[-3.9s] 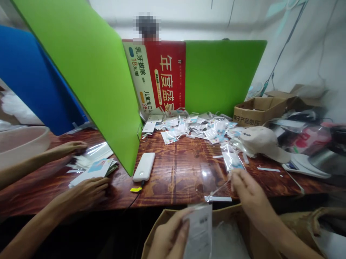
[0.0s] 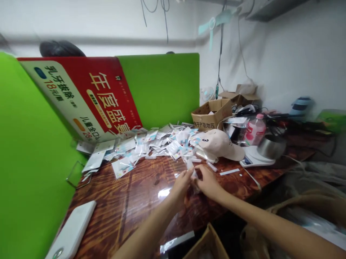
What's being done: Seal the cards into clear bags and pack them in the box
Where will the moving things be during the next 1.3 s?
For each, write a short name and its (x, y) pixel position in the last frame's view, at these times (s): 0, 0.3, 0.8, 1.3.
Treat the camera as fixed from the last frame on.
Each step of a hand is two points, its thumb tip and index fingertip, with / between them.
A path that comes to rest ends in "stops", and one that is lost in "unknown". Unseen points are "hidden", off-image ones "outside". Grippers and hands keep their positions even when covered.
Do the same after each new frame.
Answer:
white and blue card in clear bag: (191, 173) (176, 196) outside outside
left hand: (192, 167)/(195, 171) (180, 202)/(183, 190) outside/(157, 252) outside

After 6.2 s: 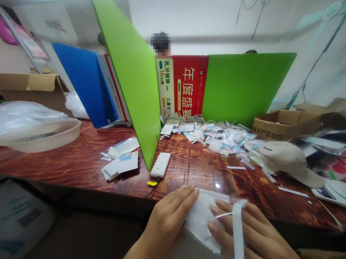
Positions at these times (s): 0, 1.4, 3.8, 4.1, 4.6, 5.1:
white and blue card in clear bag: (207, 217) (196, 254) hidden hidden hidden hidden
white and blue card in clear bag: hidden hidden (222, 145) (223, 158) (221, 207) (222, 230)
left hand: (186, 215)/(202, 192) (189, 229)/(194, 219) (216, 140)/(213, 140) (224, 162)/(221, 164) (209, 207)/(221, 185) (227, 242)/(230, 209)

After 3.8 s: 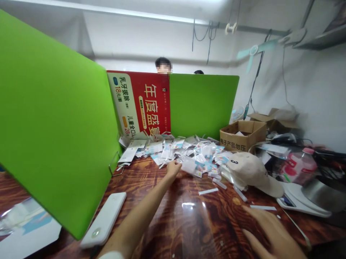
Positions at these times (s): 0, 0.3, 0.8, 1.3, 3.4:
white and blue card in clear bag: (192, 168) (187, 194) outside outside hidden
left hand: (185, 162)/(182, 163) (187, 204)/(186, 204) outside unknown
right hand: (234, 221)/(231, 200) (194, 202)/(190, 198) outside unknown

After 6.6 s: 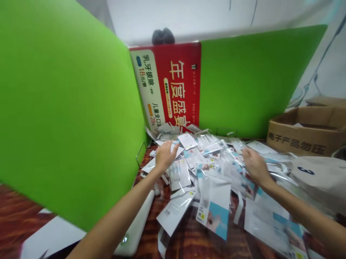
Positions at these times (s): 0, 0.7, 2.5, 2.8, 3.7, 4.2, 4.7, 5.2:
white and blue card in clear bag: (175, 211) (167, 234) hidden hidden hidden hidden hidden hidden
white and blue card in clear bag: (215, 206) (214, 252) (215, 258) stops
pile of bagged cards: (208, 162) (217, 175) stops
left hand: (181, 150)/(176, 146) (191, 234)/(190, 219) unknown

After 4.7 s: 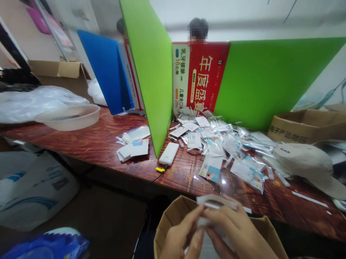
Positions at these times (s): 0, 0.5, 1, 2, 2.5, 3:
white and blue card in clear bag: (210, 227) (210, 250) (181, 222) (218, 248) outside hidden
white adhesive backing strip: (216, 201) (219, 216) (222, 230) hidden hidden hidden
left hand: (199, 231)/(204, 204) (200, 236)/(205, 207) (171, 201)/(171, 200) unknown
right hand: (213, 225)/(204, 218) (205, 212)/(201, 221) (235, 225)/(230, 229) (240, 235)/(233, 228) (269, 238)/(255, 213) unknown

